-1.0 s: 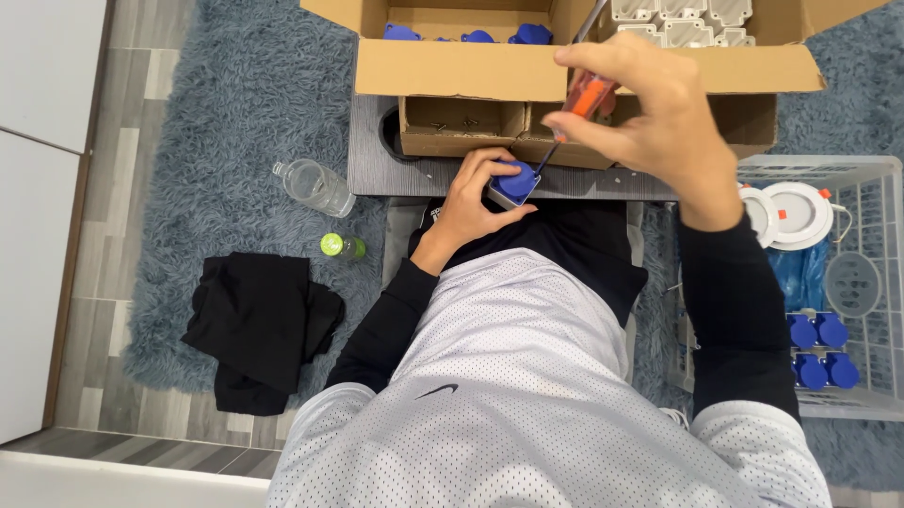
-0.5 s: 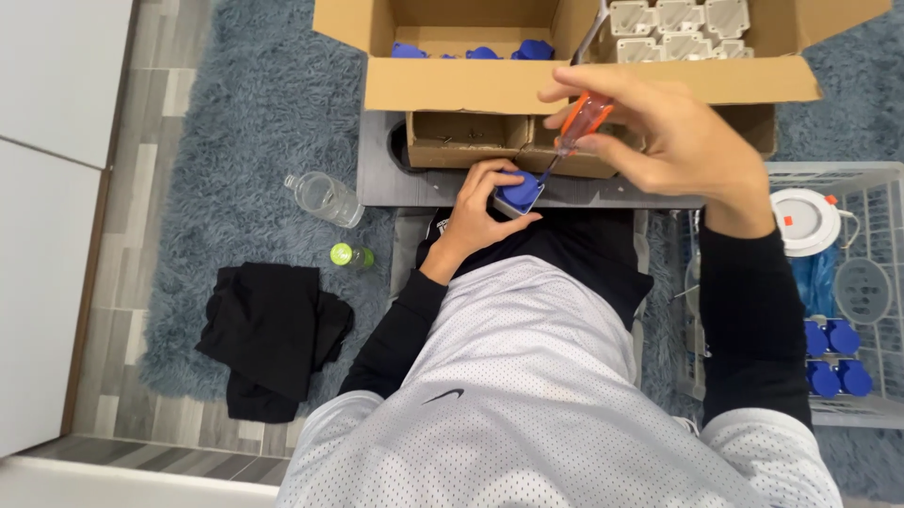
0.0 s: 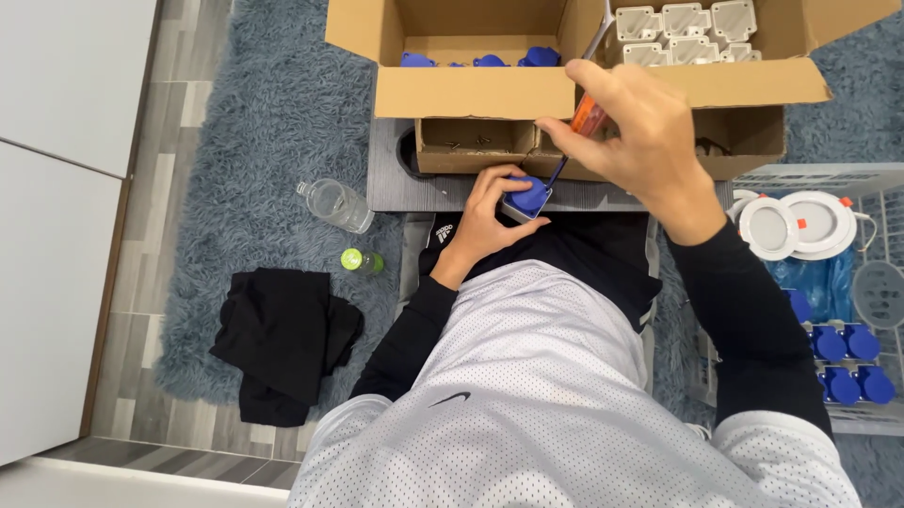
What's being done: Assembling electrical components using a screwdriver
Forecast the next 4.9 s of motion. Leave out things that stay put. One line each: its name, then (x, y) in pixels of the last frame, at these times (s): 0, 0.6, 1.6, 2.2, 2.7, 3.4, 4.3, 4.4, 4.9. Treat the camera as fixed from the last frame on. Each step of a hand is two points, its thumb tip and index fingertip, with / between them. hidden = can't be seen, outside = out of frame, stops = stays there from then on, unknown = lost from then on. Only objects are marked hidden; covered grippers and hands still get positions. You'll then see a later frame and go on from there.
right hand: (551, 113)/(568, 63) (549, 114)/(572, 72) (547, 110)/(574, 50) (542, 116)/(559, 59) (573, 140)/(560, 68) (576, 151)/(563, 77) (560, 138)/(563, 73) (548, 126)/(562, 73) (567, 143)/(559, 72)

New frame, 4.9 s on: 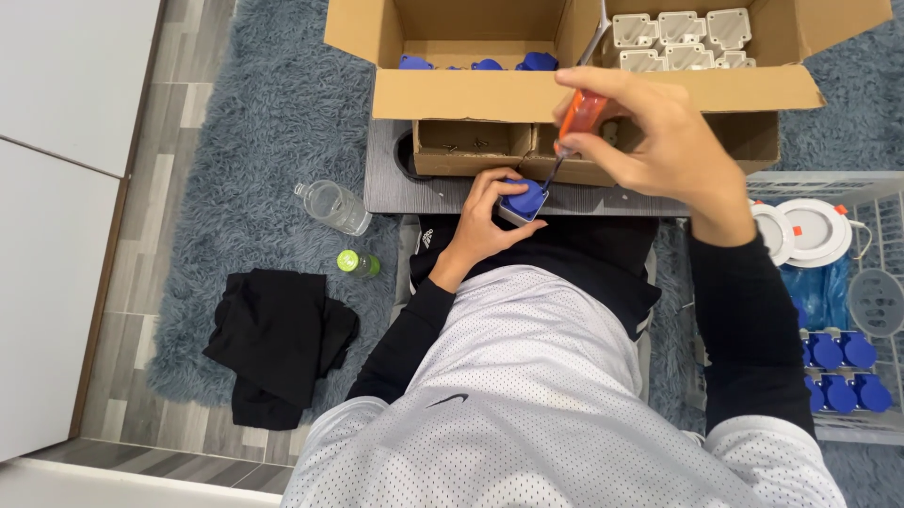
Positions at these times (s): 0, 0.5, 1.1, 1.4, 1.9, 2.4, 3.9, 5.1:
orange-handled screwdriver: (576, 124) (579, 122) (584, 130) (585, 128) (616, 117) (557, 142) (614, 141) (621, 164)
small dark screw: hidden hidden hidden hidden hidden hidden (479, 141) (501, 215)
left hand: (540, 223)/(525, 188) (539, 223)/(525, 188) (539, 224)/(524, 189) (539, 223)/(524, 188) (540, 222)/(525, 187) (544, 221)/(529, 185) (476, 145)/(481, 135) (508, 227)/(515, 193)
right hand: (566, 144)/(560, 74) (574, 143)/(567, 70) (566, 123)/(581, 66) (575, 146)/(580, 68) (601, 123)/(639, 43) (555, 147)/(589, 114) (649, 134)/(697, 116) (624, 167)/(696, 100)

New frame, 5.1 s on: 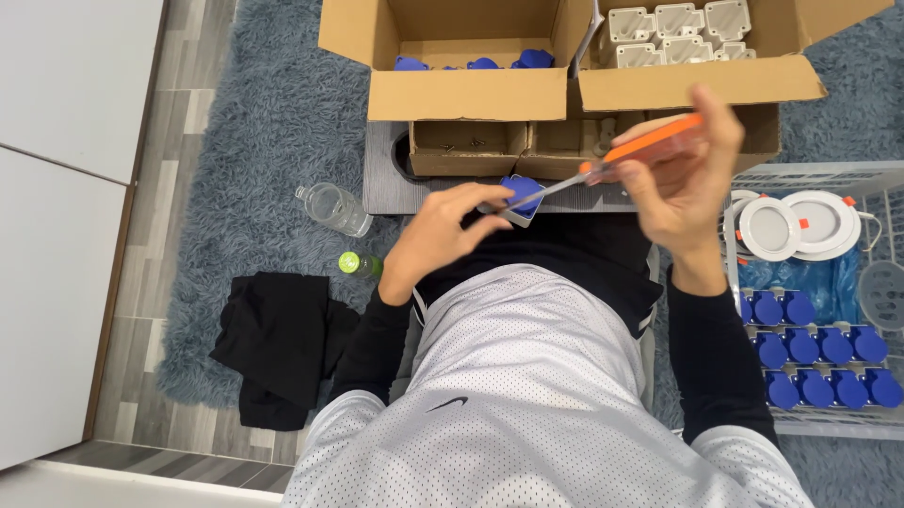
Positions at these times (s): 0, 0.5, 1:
orange-handled screwdriver: (614, 159) (518, 188) (437, 145)
small dark screw: (496, 213) (490, 205) (484, 195)
left hand: (504, 225)/(510, 190) (520, 204)/(523, 162) (468, 159)/(403, 110)
right hand: (619, 163)/(689, 93) (500, 205)/(527, 136) (518, 205)/(537, 173)

